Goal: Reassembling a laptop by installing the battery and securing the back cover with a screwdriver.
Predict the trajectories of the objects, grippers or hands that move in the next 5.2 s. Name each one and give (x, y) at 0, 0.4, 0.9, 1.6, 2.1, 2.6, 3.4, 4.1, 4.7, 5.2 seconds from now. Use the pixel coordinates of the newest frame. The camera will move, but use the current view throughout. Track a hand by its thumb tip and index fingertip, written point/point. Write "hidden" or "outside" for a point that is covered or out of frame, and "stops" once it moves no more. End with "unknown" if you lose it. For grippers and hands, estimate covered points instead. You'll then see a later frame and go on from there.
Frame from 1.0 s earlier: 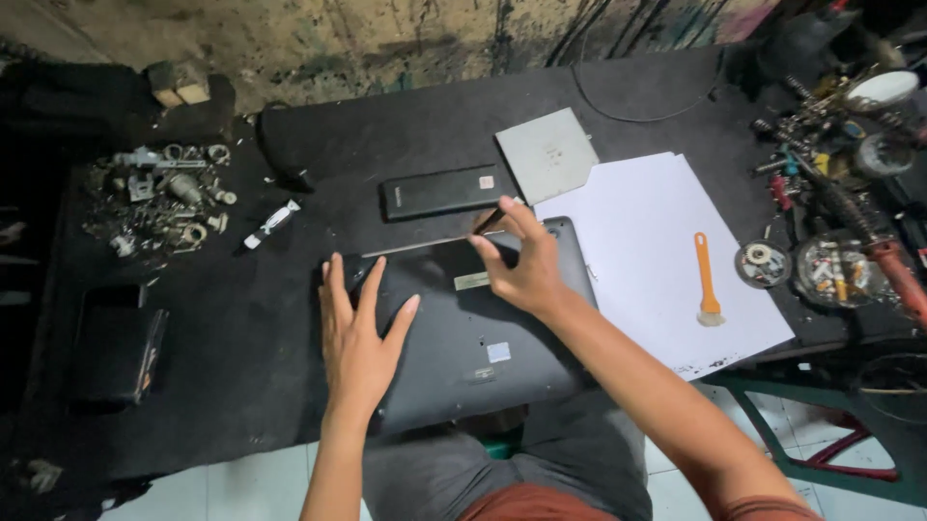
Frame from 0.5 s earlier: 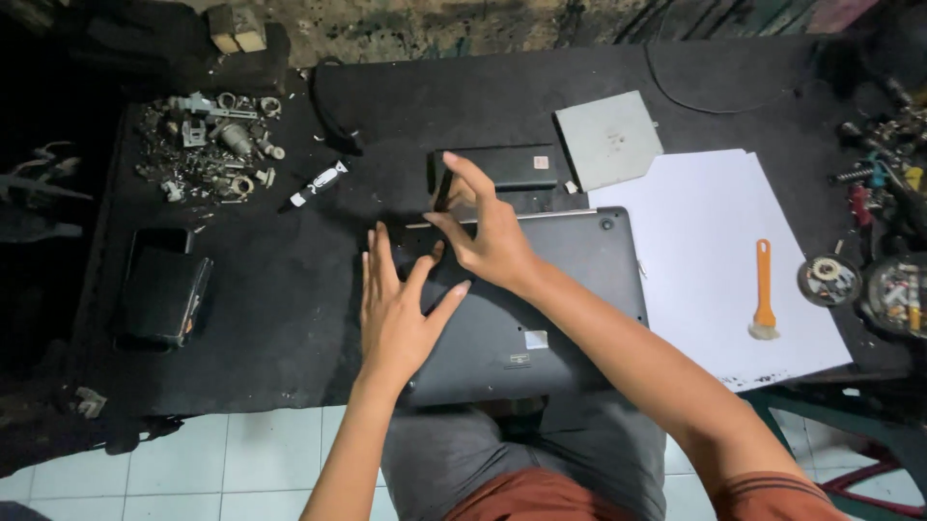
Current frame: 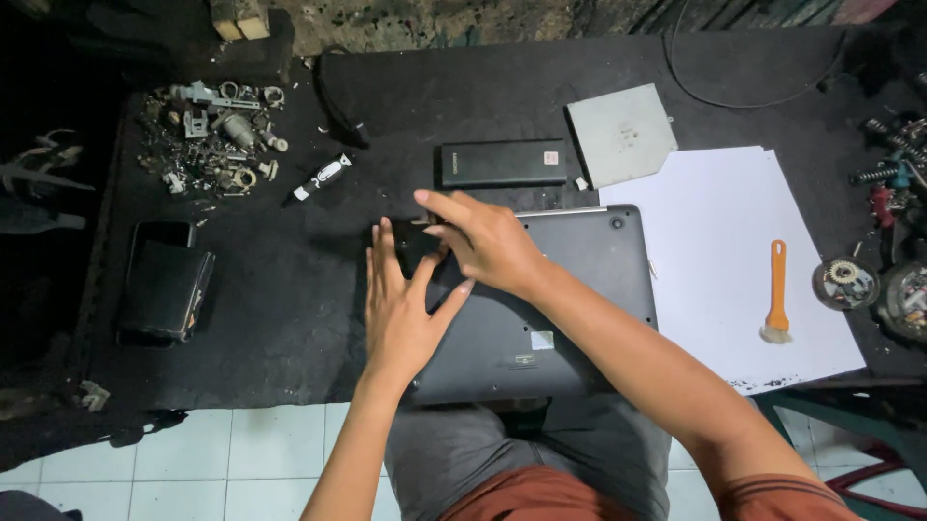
small dark screwdriver: (432, 217) (431, 222) (435, 217) (431, 215) (436, 220) (391, 192) (384, 213) (382, 210) (380, 218) (408, 202)
left hand: (469, 289)/(442, 255) (470, 288)/(443, 252) (468, 287)/(437, 245) (456, 296)/(422, 242) (459, 286)/(422, 243) stops
right hand: (435, 232)/(417, 195) (433, 231)/(415, 197) (432, 230)/(415, 192) (434, 230)/(415, 194) (427, 228)/(428, 196) (390, 216)/(384, 156) (384, 227)/(362, 188) (385, 227)/(364, 181) (387, 230)/(361, 194) (401, 216)/(411, 173)

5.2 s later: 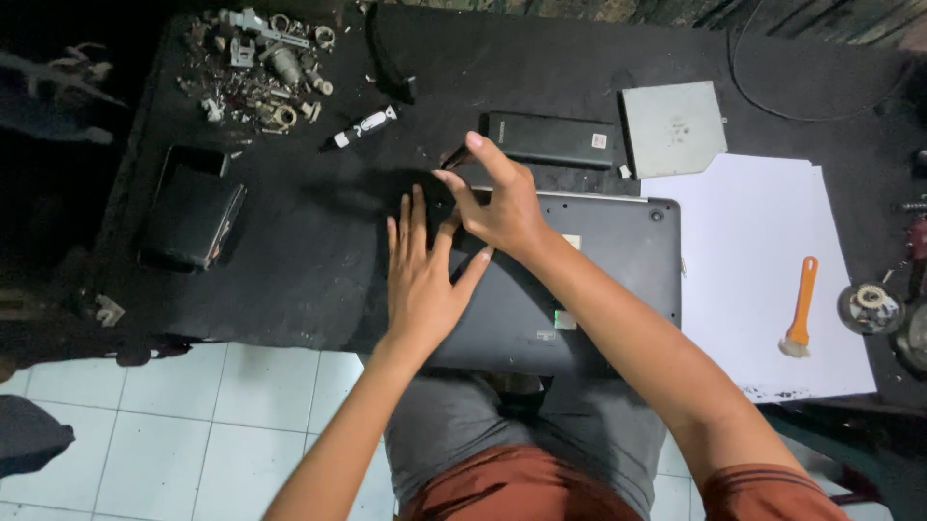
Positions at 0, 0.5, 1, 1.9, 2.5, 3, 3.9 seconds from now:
small dark screwdriver: (455, 159) (445, 210) (400, 268) stops
left hand: (489, 252)/(458, 211) (440, 328)/(435, 217) (437, 322)/(436, 207) (441, 321)/(434, 213) (441, 320)/(433, 217) (437, 319)/(435, 210) (435, 320)/(436, 210)
right hand: (443, 174)/(465, 129) (430, 235)/(462, 165) (412, 273)/(398, 241) (408, 270)/(383, 249) (406, 272)/(380, 251) (406, 268)/(384, 244) (409, 271)/(393, 252)

